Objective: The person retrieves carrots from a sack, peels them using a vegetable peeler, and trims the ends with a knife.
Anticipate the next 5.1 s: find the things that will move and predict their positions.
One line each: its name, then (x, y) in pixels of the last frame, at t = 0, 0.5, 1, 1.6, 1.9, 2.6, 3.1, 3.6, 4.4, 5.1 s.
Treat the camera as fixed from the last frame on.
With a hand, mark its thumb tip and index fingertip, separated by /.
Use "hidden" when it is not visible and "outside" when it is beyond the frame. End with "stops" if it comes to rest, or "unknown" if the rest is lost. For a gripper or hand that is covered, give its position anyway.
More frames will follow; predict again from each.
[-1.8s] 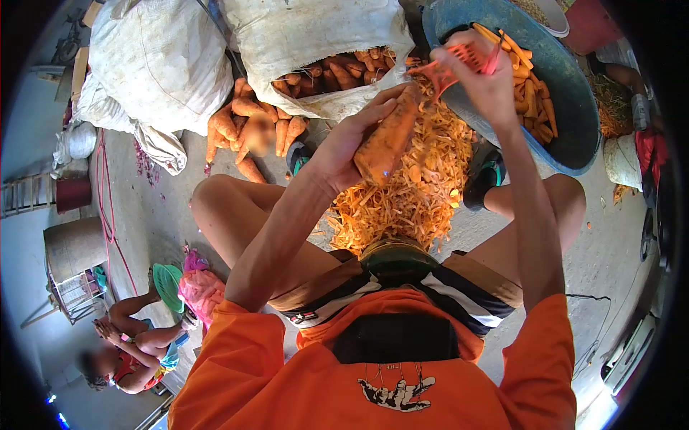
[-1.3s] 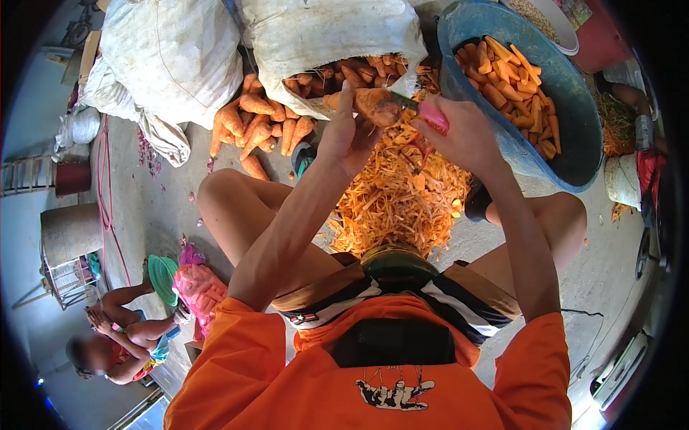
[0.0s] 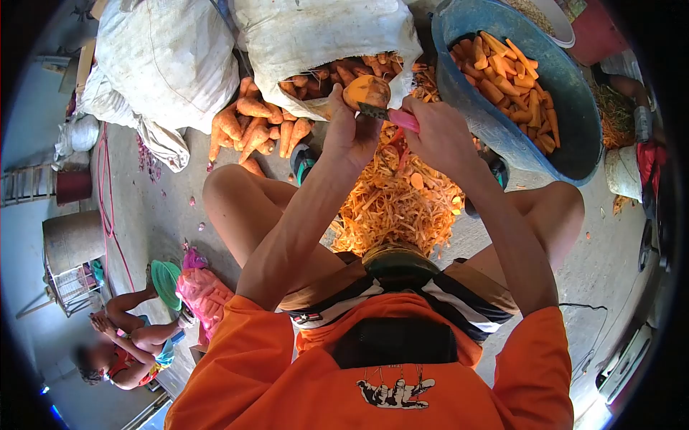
tapered orange carrot: (366, 95) (361, 98) (372, 109) (370, 109) (358, 112) (382, 127) (388, 136) (392, 144) (388, 147) (386, 154)
orange-red vegetable peeler: (403, 158) (428, 123) (433, 124) (427, 137) (407, 161) (434, 107) (428, 120) (428, 106) (440, 88) (428, 107)
pink-handled knife: (391, 115) (430, 84) (437, 82) (428, 99) (396, 130) (472, 99) (466, 114) (461, 103) (475, 84) (465, 103)
left hand: (334, 82)/(362, 82) (330, 79)/(354, 79) (350, 81)/(369, 92) (339, 79)/(363, 85) (342, 82)/(362, 87) (376, 92)/(400, 97) (393, 95)/(416, 102) (393, 102)/(414, 105) (392, 104)/(413, 112) (389, 108)/(407, 109)
right hand: (408, 128)/(411, 115) (440, 91)/(447, 88) (444, 100)/(450, 99) (431, 111)/(437, 108) (413, 136)/(411, 121) (414, 110)/(427, 98) (414, 105)/(425, 92) (412, 105)/(428, 96) (430, 85)/(438, 69) (414, 121)/(423, 93)

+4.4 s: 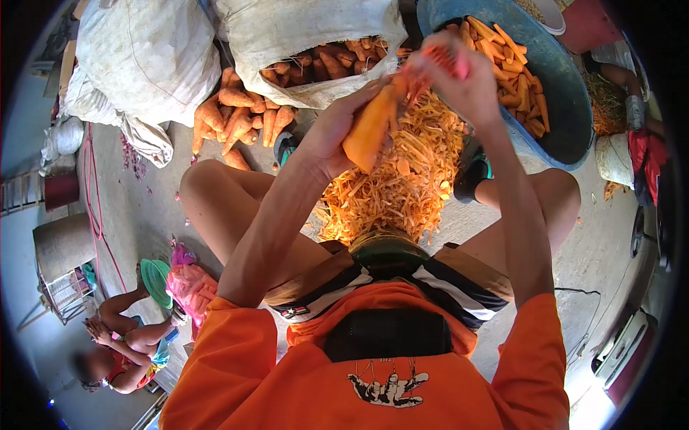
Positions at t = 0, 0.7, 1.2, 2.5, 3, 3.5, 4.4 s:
orange-red vegetable peeler: (425, 68) (413, 85) (446, 55) (407, 109) (441, 54) (423, 95) (418, 83)
pink-handled knife: (462, 63) (452, 81) (486, 52) (444, 100) (478, 48) (458, 89) (455, 78)
left hand: (375, 84)/(397, 92) (372, 88)/(391, 89) (373, 86)/(394, 85) (373, 77)/(391, 75) (376, 85)/(393, 80) (372, 80)/(396, 83) (373, 82)/(390, 79)
right hand: (414, 65)/(423, 49) (398, 100)/(407, 72) (430, 51)/(443, 37) (394, 104)/(399, 92) (426, 44)/(438, 37) (400, 102)/(403, 76) (402, 82)/(417, 70)

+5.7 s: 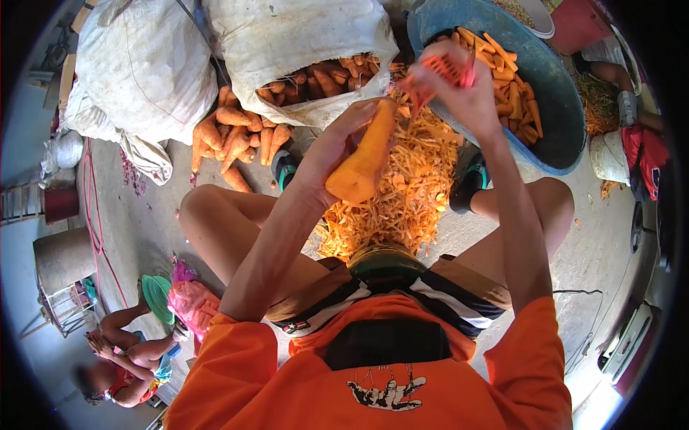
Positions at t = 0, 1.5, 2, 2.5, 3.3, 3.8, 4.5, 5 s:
tapered orange carrot: (365, 156) (360, 155) (352, 151) (358, 96) (360, 91) (366, 123) hidden hidden
orange-red vegetable peeler: (434, 75) (420, 93) (441, 63) (442, 82) (381, 130) (469, 93) (587, 197) (500, 127)
pink-handled knife: (469, 70) (461, 84) (479, 59) (472, 71) (390, 96) (491, 68) (581, 161) (561, 88)
left hand: (368, 107)/(383, 107) (355, 103)/(383, 108) (343, 103)/(373, 106) (377, 112)/(362, 98) (370, 94)/(373, 94) (377, 128)/(365, 149) (384, 107)/(382, 108) (327, 76)/(307, 77)
right hand: (413, 74)/(421, 67) (402, 79)/(411, 74) (430, 54)/(441, 54) (437, 69)/(447, 66) (385, 108)/(392, 95) (470, 76)/(483, 84) (618, 172)/(599, 172) (571, 80)/(576, 121)

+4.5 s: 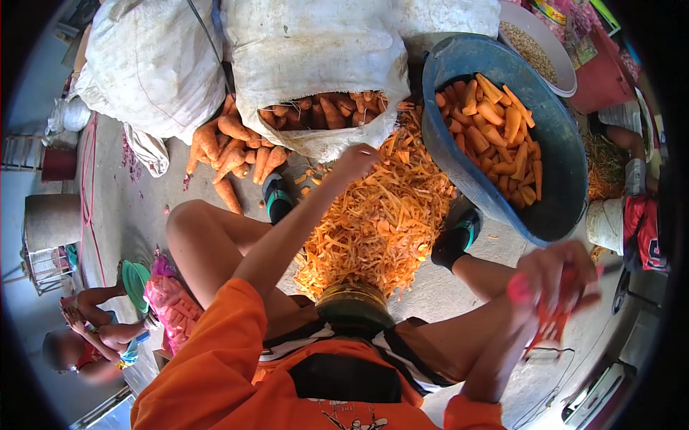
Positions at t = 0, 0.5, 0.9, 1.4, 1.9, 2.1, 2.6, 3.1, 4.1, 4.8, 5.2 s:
thick orange carrot: hidden hidden hidden (334, 102) (312, 123) (336, 143) (342, 137) (327, 162) (346, 199) (344, 206) (339, 203)
orange-red vegetable peeler: (552, 319) (472, 259) (472, 248) (496, 233) (407, 233) (398, 203) (391, 193) (419, 144) (416, 158) (429, 146) (369, 217)
pink-handled knife: (560, 282) (562, 227) (538, 221) (503, 188) (445, 187) (402, 149) (390, 142) (466, 128) (465, 158) (479, 147) (415, 225)
left hand: (381, 156)/(378, 156) (333, 106)/(313, 104) (339, 104)/(320, 104) (331, 97)/(319, 89) (305, 94)/(323, 98) (352, 151)/(338, 133) (360, 146)/(335, 132) (319, 120)/(339, 122) (350, 160)/(374, 158) (346, 164)/(371, 171) (346, 164)/(368, 164)
right hand: (594, 303)/(575, 297) (573, 236)/(555, 283) (563, 200)/(527, 265) (520, 173)/(482, 201) (411, 202)/(419, 193) (386, 173)/(402, 161) (375, 152)/(388, 158) (401, 131)/(418, 123) (394, 150)/(416, 134) (410, 149)/(421, 132) (358, 214)/(371, 185)

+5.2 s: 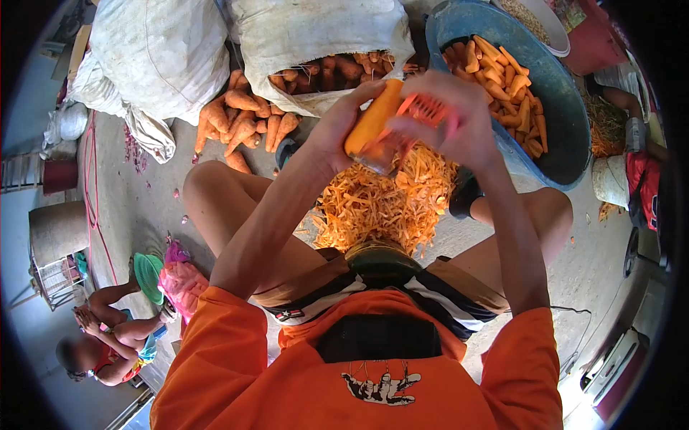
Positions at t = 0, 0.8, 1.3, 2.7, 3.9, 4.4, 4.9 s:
orange-red vegetable peeler: (409, 120) (416, 113) (457, 62) (432, 111) (443, 90) (420, 119) (456, 60)
pink-handled knife: (452, 123) (452, 113) (492, 59) (473, 113) (489, 88) (461, 119) (491, 57)
left hand: (379, 83)/(397, 87) (386, 87)/(405, 97) (390, 88)/(410, 94) (385, 83)/(411, 87) (374, 81)/(403, 92) (387, 90)/(408, 94) (387, 91)/(408, 99)
right hand: (399, 118)/(408, 90) (409, 95)/(415, 81) (440, 58)/(457, 45) (416, 96)/(428, 80) (428, 80)/(439, 66) (407, 113)/(419, 89) (442, 54)/(457, 48)

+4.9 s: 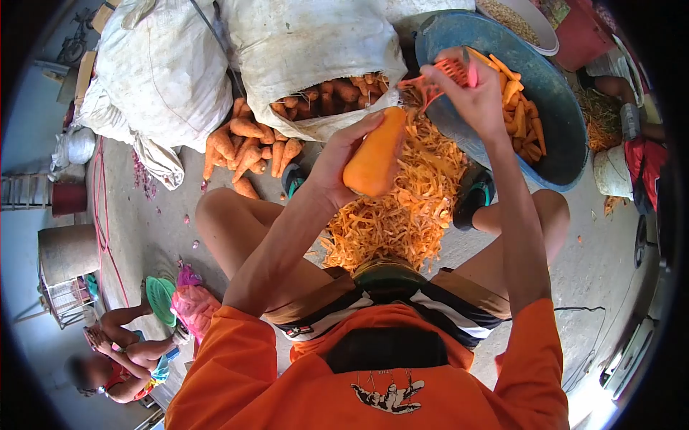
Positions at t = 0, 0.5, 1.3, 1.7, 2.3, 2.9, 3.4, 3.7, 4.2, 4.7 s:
thick orange carrot: (376, 154) (372, 149) (373, 151) (375, 154) (334, 101) (351, 115) (368, 149) (352, 130) (357, 123) (360, 143)
orange-red vegetable peeler: (439, 78) (436, 95) (419, 122) (463, 79) (437, 120) (379, 160) (424, 139) (396, 169) (382, 174) (432, 142)
pink-handled knife: (472, 71) (472, 87) (456, 117) (499, 72) (446, 99) (386, 121) (426, 105) (397, 133) (378, 136) (437, 110)
left hand: (375, 117)/(397, 121) (374, 115)/(392, 117) (370, 115)/(395, 117) (387, 146)/(389, 148) (338, 109)/(326, 96) (374, 125)/(364, 109) (385, 173)/(372, 128) (370, 154)/(356, 125) (379, 142)/(369, 125) (379, 170)/(366, 131)
right hand: (425, 74)/(439, 67) (412, 95)/(425, 79) (402, 116)/(409, 100) (456, 66)/(467, 63) (433, 111)/(443, 93) (385, 140)/(398, 129) (425, 123)/(435, 126) (397, 145)/(405, 138) (390, 146)/(393, 138) (434, 132)/(448, 134)

